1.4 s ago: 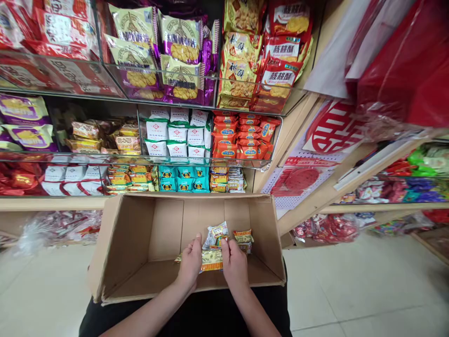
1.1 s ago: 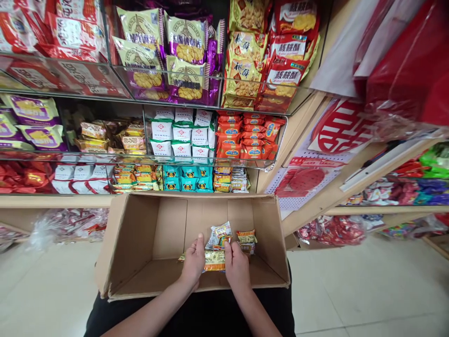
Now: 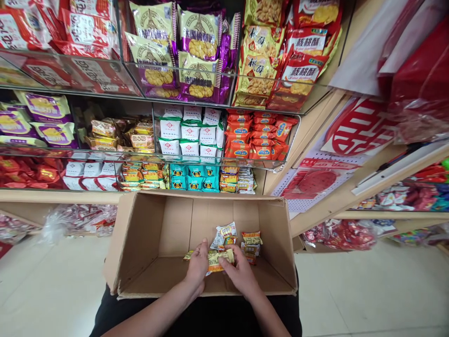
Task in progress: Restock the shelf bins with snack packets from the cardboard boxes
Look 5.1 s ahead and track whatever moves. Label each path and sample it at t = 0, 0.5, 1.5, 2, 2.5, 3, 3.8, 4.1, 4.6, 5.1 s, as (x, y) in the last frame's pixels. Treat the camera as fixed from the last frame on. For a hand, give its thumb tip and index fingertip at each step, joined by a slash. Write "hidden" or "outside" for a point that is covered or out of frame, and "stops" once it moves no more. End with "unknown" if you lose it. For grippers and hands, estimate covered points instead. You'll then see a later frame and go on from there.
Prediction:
bunch of yellow-orange snack packets: (219, 260) (220, 262) (232, 253) (231, 257) stops
bunch of orange snack packets with blue ends: hidden hidden hidden hidden hidden (234, 177) (210, 186) (197, 186) stops
left hand: (210, 238)/(212, 248) (212, 239)/(214, 249) (200, 185)/(197, 185) (198, 192)/(197, 196) (197, 195)/(198, 196) (197, 196)/(198, 195) (210, 196)/(209, 184) (201, 189)/(193, 186) stops
right hand: (224, 255)/(226, 249) (223, 260)/(225, 252) (239, 245)/(239, 240) (232, 180)/(237, 177) unknown

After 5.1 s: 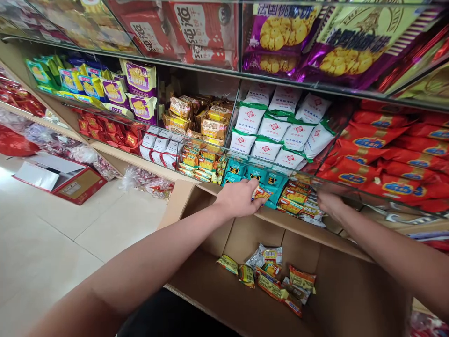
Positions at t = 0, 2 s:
bunch of orange snack packets with blue ends: (261, 195) (232, 270)
left hand: (267, 200)/(256, 191) (237, 269)/(231, 255)

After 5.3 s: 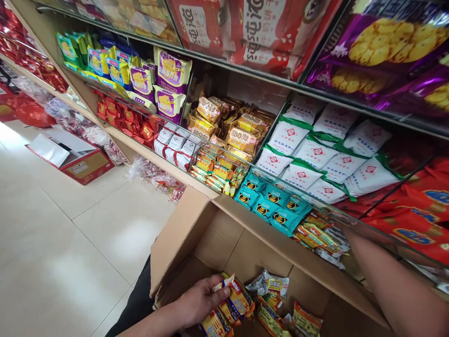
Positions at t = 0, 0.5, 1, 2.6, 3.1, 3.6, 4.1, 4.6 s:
bunch of orange snack packets with blue ends: (228, 307) (228, 311) (229, 312) (242, 280) (253, 297) (239, 284) stops
yellow snack packet with green ends: hidden hidden (351, 237) (275, 294) stops
left hand: (232, 290)/(233, 298) (230, 292)/(231, 298) (232, 296)/(230, 303) (263, 307)/(268, 289) (264, 316)/(268, 300) (279, 224)/(268, 215) (275, 221)/(263, 216) (274, 226)/(268, 219)

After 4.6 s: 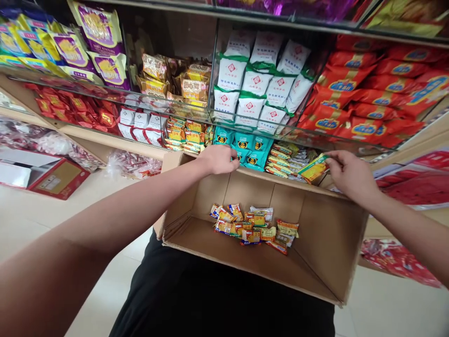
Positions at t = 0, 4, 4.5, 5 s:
yellow snack packets with green ends: (314, 168) (233, 145) stops
left hand: (238, 161)/(236, 160) (237, 151)/(229, 146) (237, 150)/(228, 147) (232, 153)/(231, 148)
right hand: (327, 160)/(323, 155) (293, 144)/(287, 143) unknown

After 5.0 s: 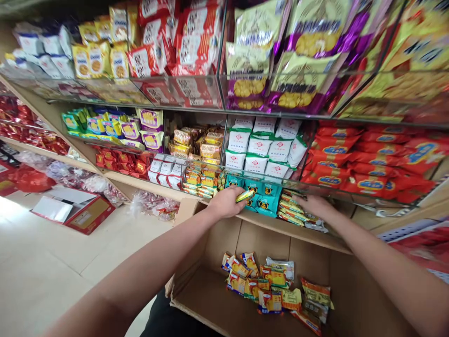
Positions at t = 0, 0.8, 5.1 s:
yellow snack packets with green ends: (245, 196) (327, 246) (293, 203)
left hand: (246, 202)/(244, 197) (307, 237)/(297, 227) (239, 201)/(235, 206)
right hand: (295, 197)/(298, 197) (314, 242)/(308, 226) (296, 212)/(308, 212)

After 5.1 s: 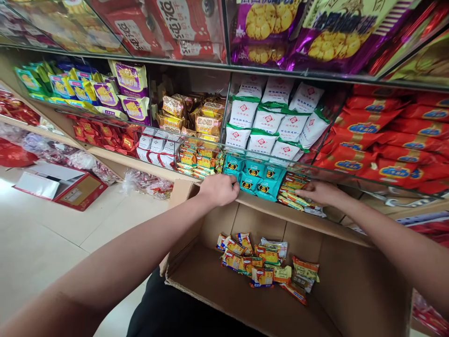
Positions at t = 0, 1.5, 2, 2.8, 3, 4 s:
yellow snack packet with green ends: (268, 255) (268, 255) (271, 256) (307, 188) (306, 192) (302, 187)
left hand: (237, 184)/(232, 189) (237, 183)/(232, 187) (237, 184)/(230, 189) (250, 193)/(251, 190) (274, 201)/(282, 198) (283, 191)/(281, 194)

